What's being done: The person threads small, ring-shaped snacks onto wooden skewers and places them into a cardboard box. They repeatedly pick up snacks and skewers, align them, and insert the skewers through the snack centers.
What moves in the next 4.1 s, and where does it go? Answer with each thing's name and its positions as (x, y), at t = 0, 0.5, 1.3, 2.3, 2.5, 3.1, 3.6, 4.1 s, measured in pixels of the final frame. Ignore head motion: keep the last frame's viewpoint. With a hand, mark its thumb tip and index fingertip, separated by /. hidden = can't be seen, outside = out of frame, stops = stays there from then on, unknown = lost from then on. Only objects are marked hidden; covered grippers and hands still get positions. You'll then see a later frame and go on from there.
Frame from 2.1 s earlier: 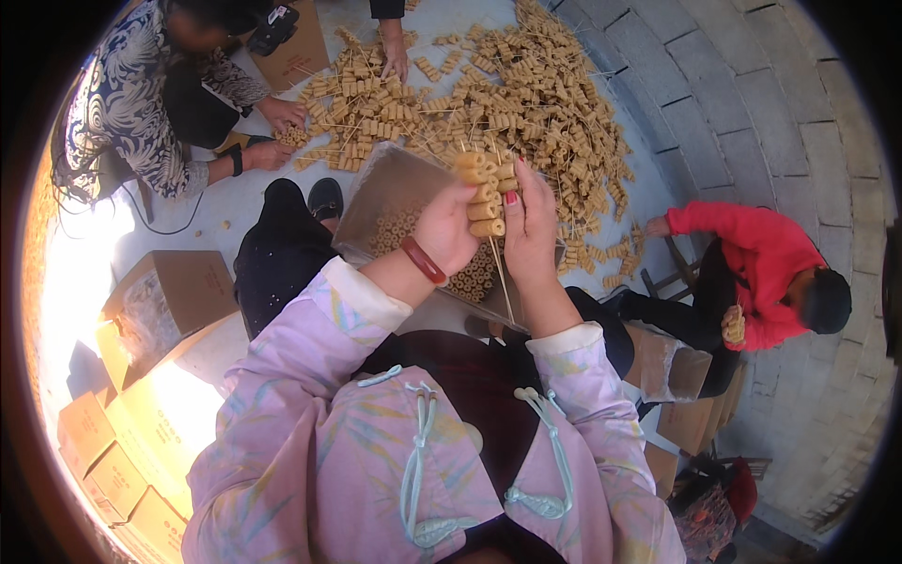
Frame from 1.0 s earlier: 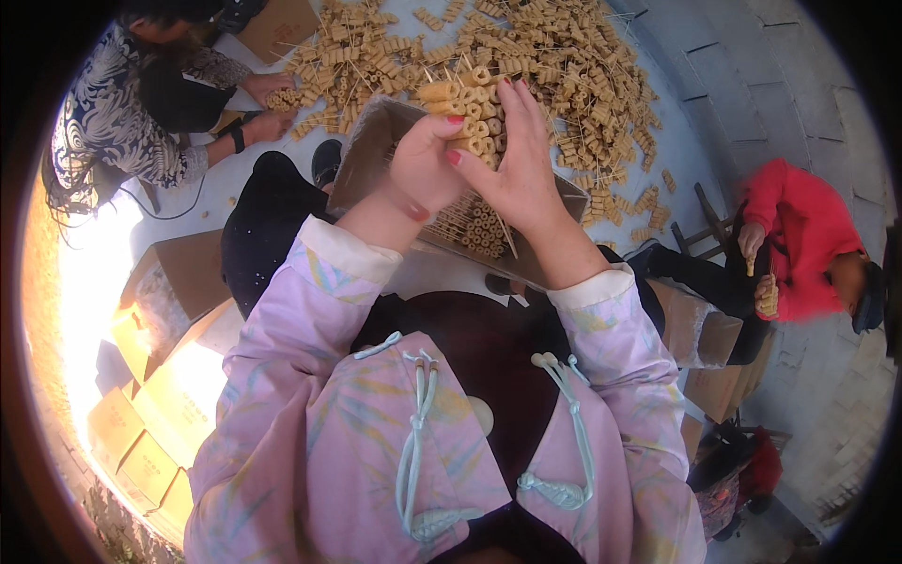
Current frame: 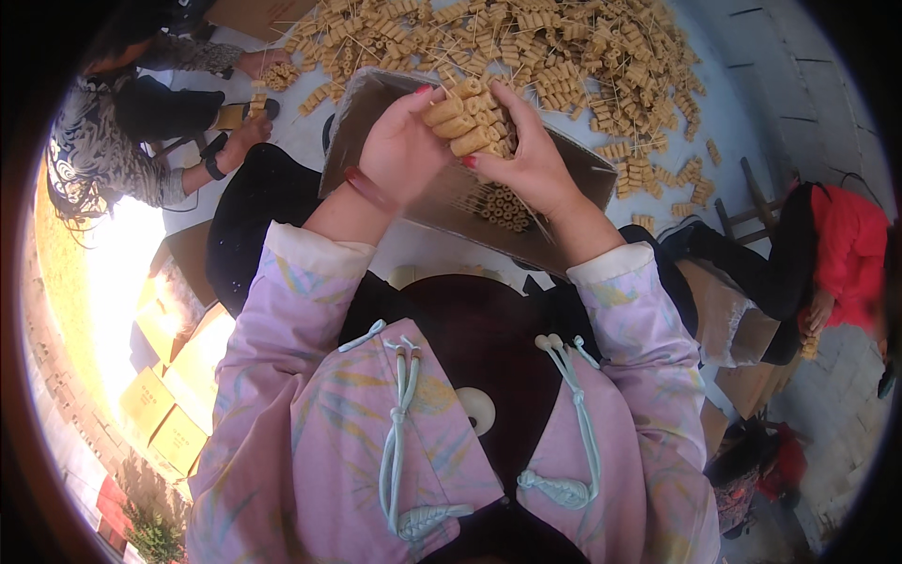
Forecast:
bundle of snack skewers: (469, 118) (477, 146) (465, 172) (451, 185) (465, 189) (464, 196) stops
left hand: (417, 85)/(463, 79) (365, 68)/(387, 55) (357, 72)/(369, 52) (435, 186)/(429, 183) (444, 190)/(434, 182) (445, 196)/(437, 176) stops
right hand: (472, 160)/(494, 89) (486, 179)/(483, 112) (469, 197)/(479, 146) (460, 204)/(458, 162) (477, 192)/(474, 170) (483, 191)/(471, 180) (485, 191)/(472, 179) (481, 201)/(472, 179)

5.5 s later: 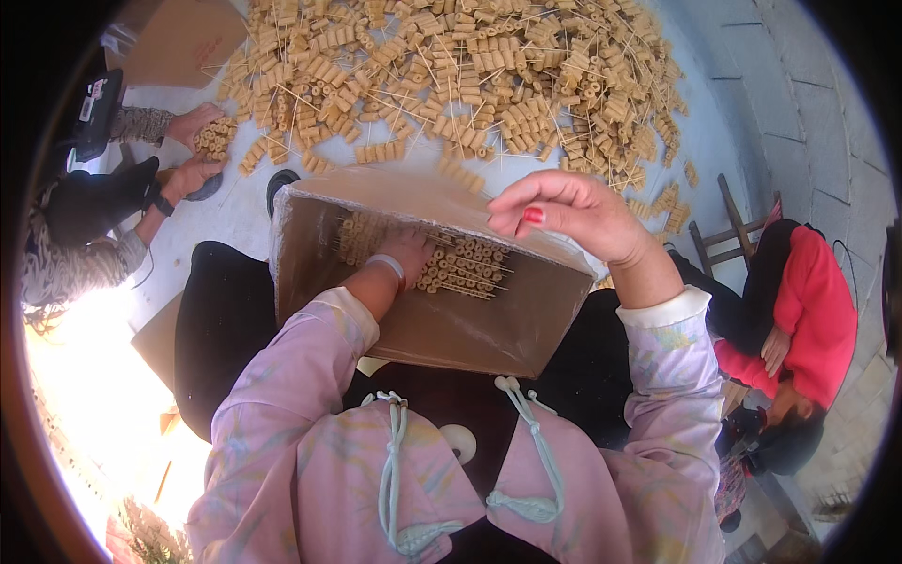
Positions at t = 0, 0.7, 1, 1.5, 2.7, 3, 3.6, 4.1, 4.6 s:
wooden skewer of tube snacks: hidden (532, 99) (544, 120) (477, 261) (434, 262) (426, 247) (386, 214) (438, 235) (522, 366)
wooden skewer of tube snacks: hidden hidden hidden hidden hidden hidden (573, 69) (624, 136) (576, 310)
left hand: (417, 264)/(428, 242) (415, 279)/(421, 259) (418, 282)/(437, 242) (415, 235)/(410, 221) (433, 253)/(432, 224) (412, 231)/(424, 193) (375, 207)/(383, 178) (445, 241)/(453, 194) (514, 399)/(547, 334)
right hand: (528, 220)/(504, 211) (545, 152)/(539, 149) (580, 193)/(573, 190) (574, 323)/(565, 318) (451, 287)/(450, 267) (454, 270)/(452, 249) (561, 86)/(580, 80) (642, 152)/(637, 133) (611, 307)/(598, 293)

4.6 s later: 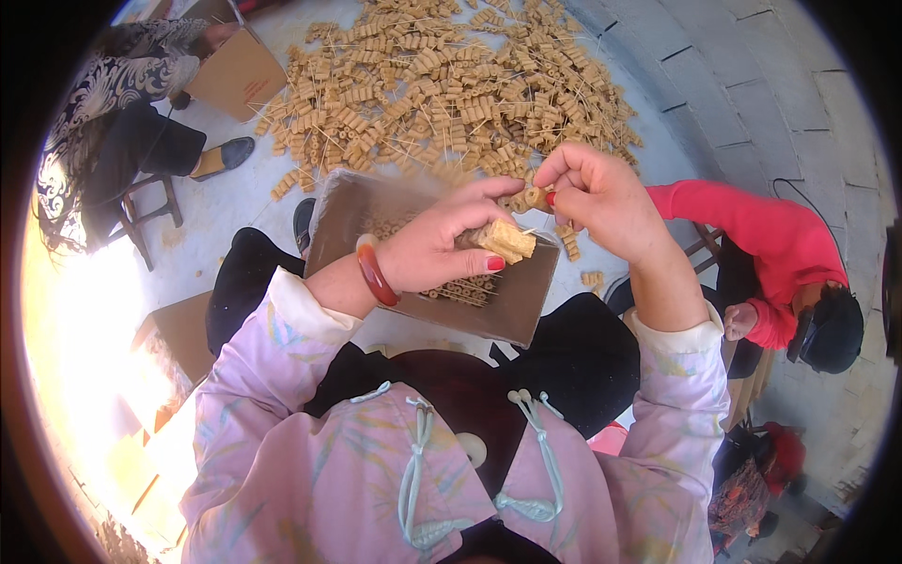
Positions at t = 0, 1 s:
wooden skewer of tube snacks: (503, 243) (459, 204)
wooden skewer of tube snacks: (531, 200) (483, 199)
left hand: (501, 265)/(517, 222) (450, 192)/(474, 154)
right hand: (553, 194)/(542, 187) (488, 171)/(494, 167)

